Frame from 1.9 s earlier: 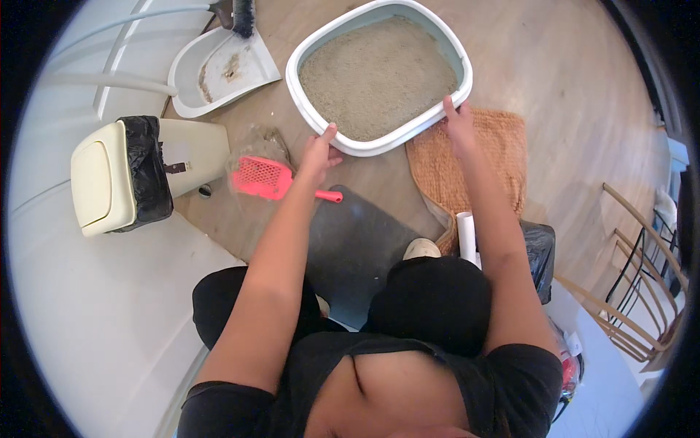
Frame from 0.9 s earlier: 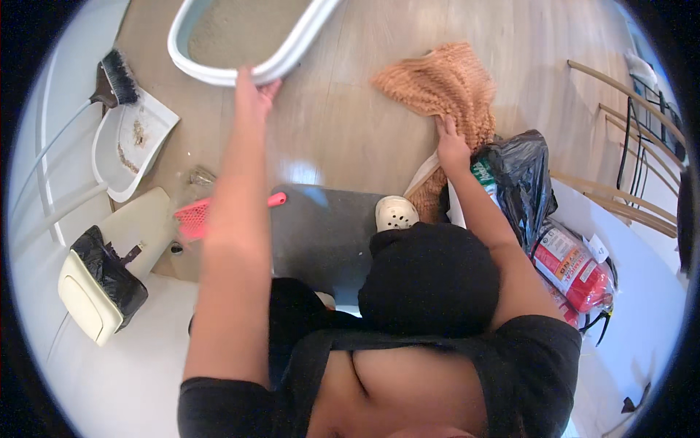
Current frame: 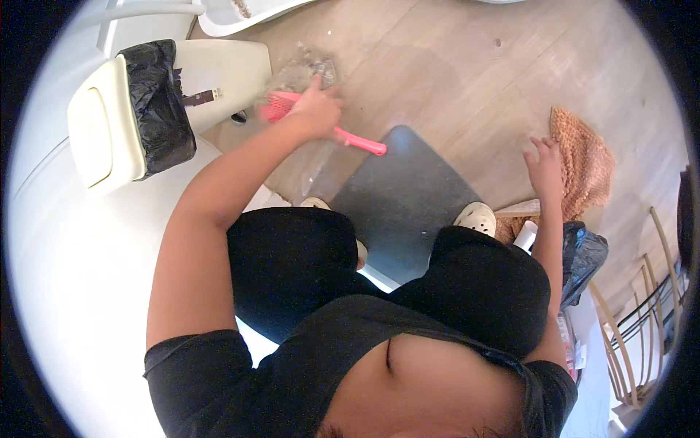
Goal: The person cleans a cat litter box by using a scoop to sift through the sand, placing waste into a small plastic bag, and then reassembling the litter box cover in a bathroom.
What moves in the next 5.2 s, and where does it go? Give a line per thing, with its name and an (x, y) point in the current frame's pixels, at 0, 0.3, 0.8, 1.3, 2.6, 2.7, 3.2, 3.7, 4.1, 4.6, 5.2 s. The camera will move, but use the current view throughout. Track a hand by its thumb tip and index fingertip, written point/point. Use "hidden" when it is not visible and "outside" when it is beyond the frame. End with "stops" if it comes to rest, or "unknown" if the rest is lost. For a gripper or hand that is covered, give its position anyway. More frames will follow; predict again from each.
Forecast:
pink litter scoop: (301, 114) (271, 127) (267, 136) (267, 136) hidden hidden hidden hidden hidden hidden hidden
left hand: (343, 144)/(329, 119) (300, 148)/(298, 125) (323, 206)/(318, 183) (231, 430)/(236, 415) (234, 409)/(237, 403) (233, 409)/(235, 402) (218, 389)/(220, 383) (198, 383)/(200, 377) (194, 371)/(197, 365) (209, 355)/(211, 350) (222, 345)/(219, 337)
right hand: (528, 152)/(536, 139) (512, 155)/(514, 146) (548, 211)/(558, 189) (561, 359)/(577, 337) (218, 398)/(217, 393) (213, 394)/(214, 388) (212, 372)/(214, 367) (304, 400)/(311, 396) (329, 426)/(338, 422) (334, 425)/(342, 425) (288, 331)/(294, 324)

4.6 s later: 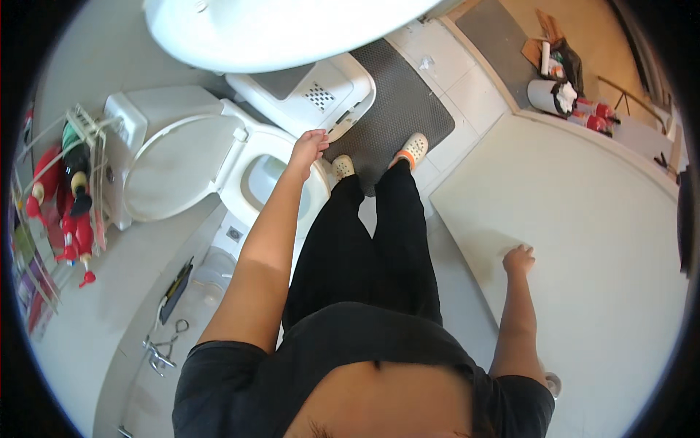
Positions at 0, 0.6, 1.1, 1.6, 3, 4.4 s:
white litter box cover: (306, 92) (306, 92) (306, 92) (334, 89) (380, 106) (533, 8)
left hand: (323, 133)/(326, 131) (371, 100)/(366, 90) (378, 85)/(371, 74) (411, 82)/(412, 71) unknown
right hand: (513, 255)/(518, 254) (425, 130)/(426, 129) (367, 110)/(361, 114) (399, 114)/(391, 115) (407, 72)/(406, 75) (549, 53)/(542, 53)

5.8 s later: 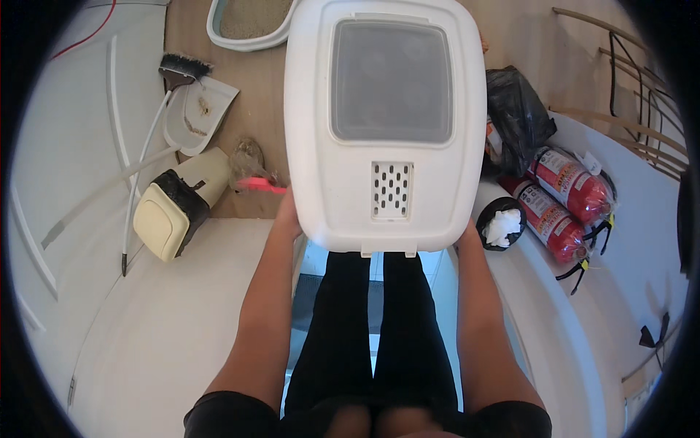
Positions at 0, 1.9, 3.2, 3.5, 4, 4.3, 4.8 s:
white litter box cover: (385, 120) (508, 62) (504, 61) stops
left hand: (302, 177)/(317, 175) (395, 178)/(396, 176) (308, 194)/(306, 190) (302, 166)/(300, 170) (257, 172)/(253, 157) (279, 186)/(281, 175) (282, 200)/(283, 196)
right hand: (453, 190)/(438, 186) (527, 119)/(521, 116) (488, 105)/(472, 83) (447, 106)/(448, 94) (318, 255)/(308, 246) (311, 262)/(304, 251) (310, 192)/(309, 185)

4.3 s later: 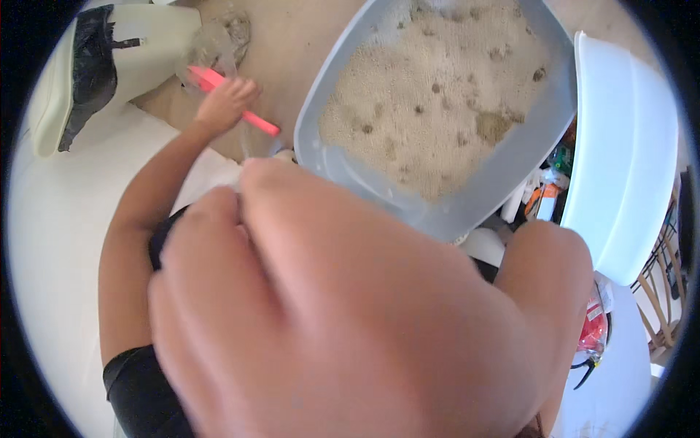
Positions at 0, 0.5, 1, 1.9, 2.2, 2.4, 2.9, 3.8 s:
pink litter scoop: (221, 90) (221, 90) (221, 90) (221, 90) (221, 90) (221, 90) (221, 90) (253, 57)
clear plastic waste bag: (222, 42) (222, 42) (222, 42) (222, 42) (222, 42) (222, 42) (222, 42) (205, 64)
left hand: (244, 107)/(256, 91) (236, 129)/(241, 123) outside outside outside/(269, 423) (272, 415)/(262, 407) (220, 120)/(211, 129) (242, 102)/(245, 102)
right hand: (251, 384)/(236, 350) (288, 139)/(291, 126) outside (525, 407)/(522, 395) (473, 413)/(472, 404) (477, 407)/(477, 396) (573, 253)/(568, 247) (257, 106)/(263, 105)

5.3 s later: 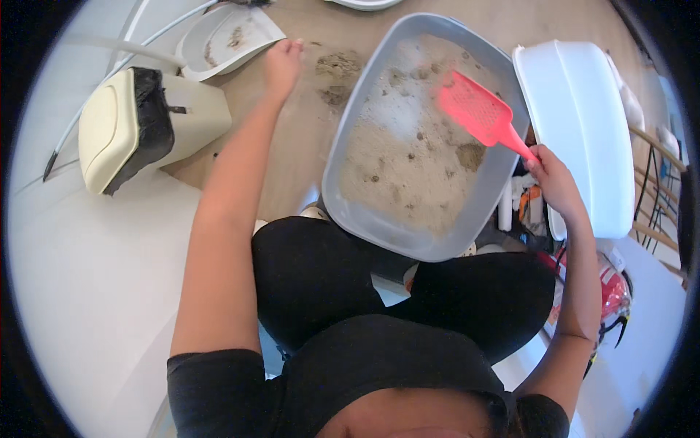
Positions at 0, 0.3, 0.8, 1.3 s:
pink litter scoop: (483, 114) (509, 153) (481, 198) (459, 179)
left hand: (298, 42)/(294, 49) (284, 36)/(269, 37) (330, 133)/(322, 140) (334, 133)/(325, 139)
right hand: (525, 157)/(521, 147) (535, 183)/(537, 173) (513, 191)/(520, 195) (488, 177)/(497, 178)

